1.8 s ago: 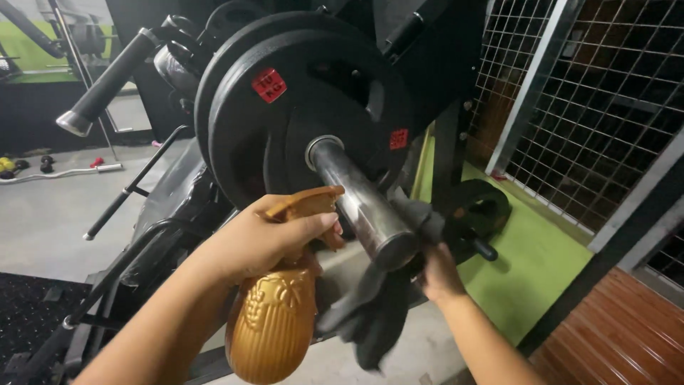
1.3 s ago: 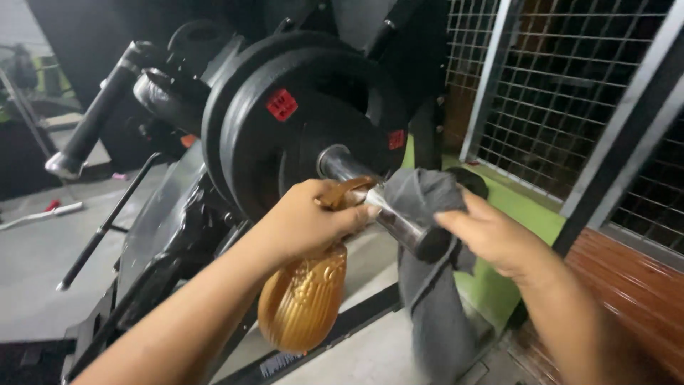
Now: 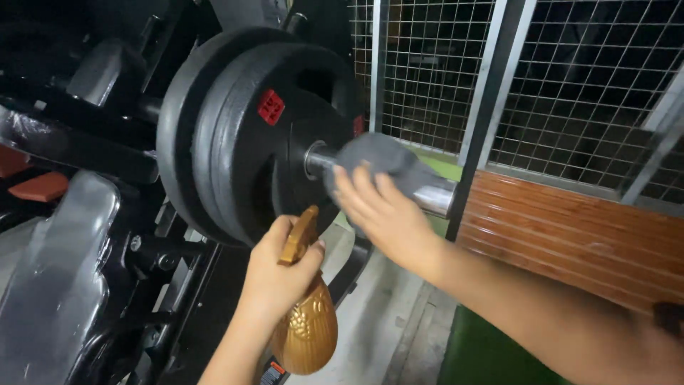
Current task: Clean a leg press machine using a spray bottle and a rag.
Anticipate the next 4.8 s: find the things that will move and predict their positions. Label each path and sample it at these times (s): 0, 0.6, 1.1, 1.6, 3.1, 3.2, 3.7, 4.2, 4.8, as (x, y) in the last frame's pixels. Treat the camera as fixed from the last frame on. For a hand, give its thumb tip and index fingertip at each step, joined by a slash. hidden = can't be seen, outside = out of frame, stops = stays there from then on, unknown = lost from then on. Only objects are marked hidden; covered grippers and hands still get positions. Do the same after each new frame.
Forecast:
gold spray bottle: (303, 308) (316, 306) (319, 331) (319, 330) (334, 339) (305, 353) (233, 380) (224, 361) (221, 307)
gray rag: (379, 160) (417, 162) (411, 211) (408, 245) (318, 203) (326, 203) (274, 241) (260, 268) (122, 347)
left hand: (321, 242)/(308, 230) (329, 244)/(313, 230) (331, 262)/(313, 245) (333, 261)/(317, 247) (319, 271)/(296, 270) (293, 279)/(268, 279) (220, 323)/(197, 265) (200, 299)/(195, 271) (242, 378)/(160, 263)
right hand: (366, 215)/(340, 187) (322, 167)/(326, 145) (372, 166)/(374, 128) (459, 162)/(430, 161) (369, 161)/(338, 153) (383, 168)/(349, 159) (296, 219)/(273, 215) (258, 294)/(269, 262) (205, 336)/(235, 268)

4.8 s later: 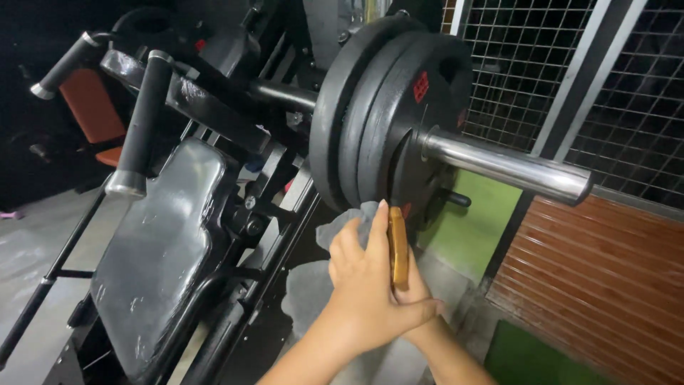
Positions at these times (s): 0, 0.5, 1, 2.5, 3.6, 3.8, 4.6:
gold spray bottle: (400, 257) (448, 193) (432, 185) (393, 266) (392, 275) (392, 276) (437, 296)
gray rag: (318, 276) (293, 222) (336, 187) (369, 69) (305, 87) (314, 86) (394, 248)
left hand: (439, 310)/(376, 208) (303, 203)/(242, 166) (332, 159)/(296, 143) (393, 50)/(385, 9) (386, 64)/(380, 11) (405, 69)/(398, 20) (360, 213)/(333, 202)
right hand: (370, 282)/(390, 232) (433, 152)/(408, 119) (403, 141)/(398, 120) (382, 238)/(386, 200) (397, 250)/(408, 214) (395, 253)/(406, 218) (440, 272)/(454, 233)

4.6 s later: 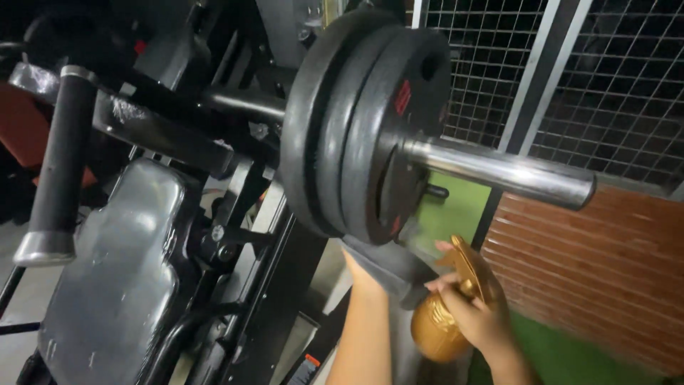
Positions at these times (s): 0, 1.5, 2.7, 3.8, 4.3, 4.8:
gold spray bottle: (444, 312) (515, 305) (503, 292) (478, 262) (453, 263) (486, 308)
gray rag: (393, 267) (428, 235) (385, 166) (397, 347) (439, 231) (396, 218)
left hand: (352, 232)/(319, 223) (419, 213)/(402, 215) (415, 200)/(408, 173) (393, 318)/(395, 278) (426, 218)/(443, 197) (424, 186)/(427, 179)
right hand: (444, 284)/(455, 241) (505, 285)/(497, 254) (484, 277)/(477, 256) (458, 244)/(449, 216) (438, 243)/(430, 219) (473, 289)/(462, 264)

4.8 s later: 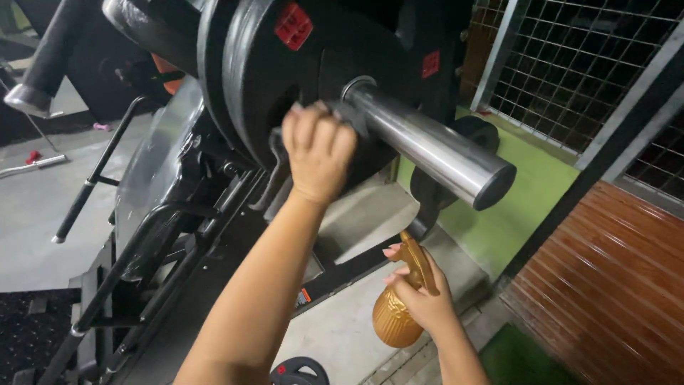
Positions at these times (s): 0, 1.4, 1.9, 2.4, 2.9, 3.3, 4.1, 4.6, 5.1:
gold spray bottle: (400, 304) (406, 299) (379, 312) (286, 310) (241, 311) (206, 316) (177, 269) (154, 184) (130, 98)
gray rag: (291, 155) (300, 175) (223, 124) (245, 107) (218, 274) (210, 257) (208, 202) (164, 133) (162, 72)
left hand: (343, 130)/(343, 121) (338, 205)/(345, 195) (188, 93)/(140, 81) (214, 90)/(173, 63) (227, 245)/(208, 218) (226, 254)/(231, 241) (184, 298)/(164, 205) (168, 217)/(161, 145) (132, 76)/(130, 32)
right hand: (395, 278)/(397, 247) (405, 275)/(404, 246) (379, 287)/(379, 258) (296, 287)/(297, 268) (249, 278)/(268, 245) (211, 283)/(228, 234) (179, 240)/(191, 205) (125, 189)/(148, 133) (151, 104)/(151, 68)

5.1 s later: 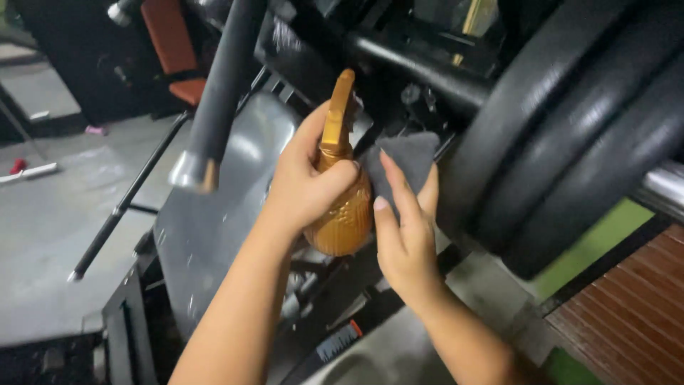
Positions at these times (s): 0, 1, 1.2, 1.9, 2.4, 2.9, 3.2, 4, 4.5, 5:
gold spray bottle: (339, 190) outside outside outside outside outside outside outside outside outside
gray rag: (404, 163) outside outside outside outside outside outside outside outside outside
left hand: (352, 165)/(342, 101) outside outside outside outside outside outside outside outside outside
right hand: (379, 203)/(386, 157) (384, 6)/outside outside outside outside outside outside outside outside outside

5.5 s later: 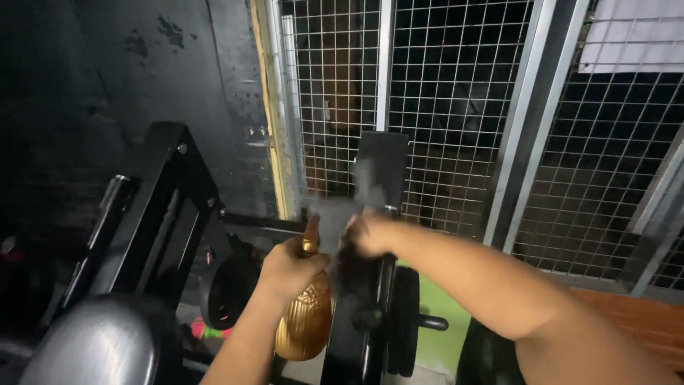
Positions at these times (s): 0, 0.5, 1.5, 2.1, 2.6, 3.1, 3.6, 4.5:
gold spray bottle: (303, 308) (307, 358) outside outside outside outside outside outside
gray rag: (347, 225) (388, 171) (371, 267) (360, 321) outside (368, 382) (379, 382) hidden
left hand: (326, 258)/(316, 250) (336, 299)/(329, 289) outside outside outside outside outside outside
right hand: (357, 248)/(347, 246) (406, 182)/(403, 177) (379, 273)/(368, 271) (361, 282)/(340, 265) (355, 352)/(323, 338) (339, 345)/(305, 336) (353, 351)/(337, 339) (309, 381)/(309, 374)

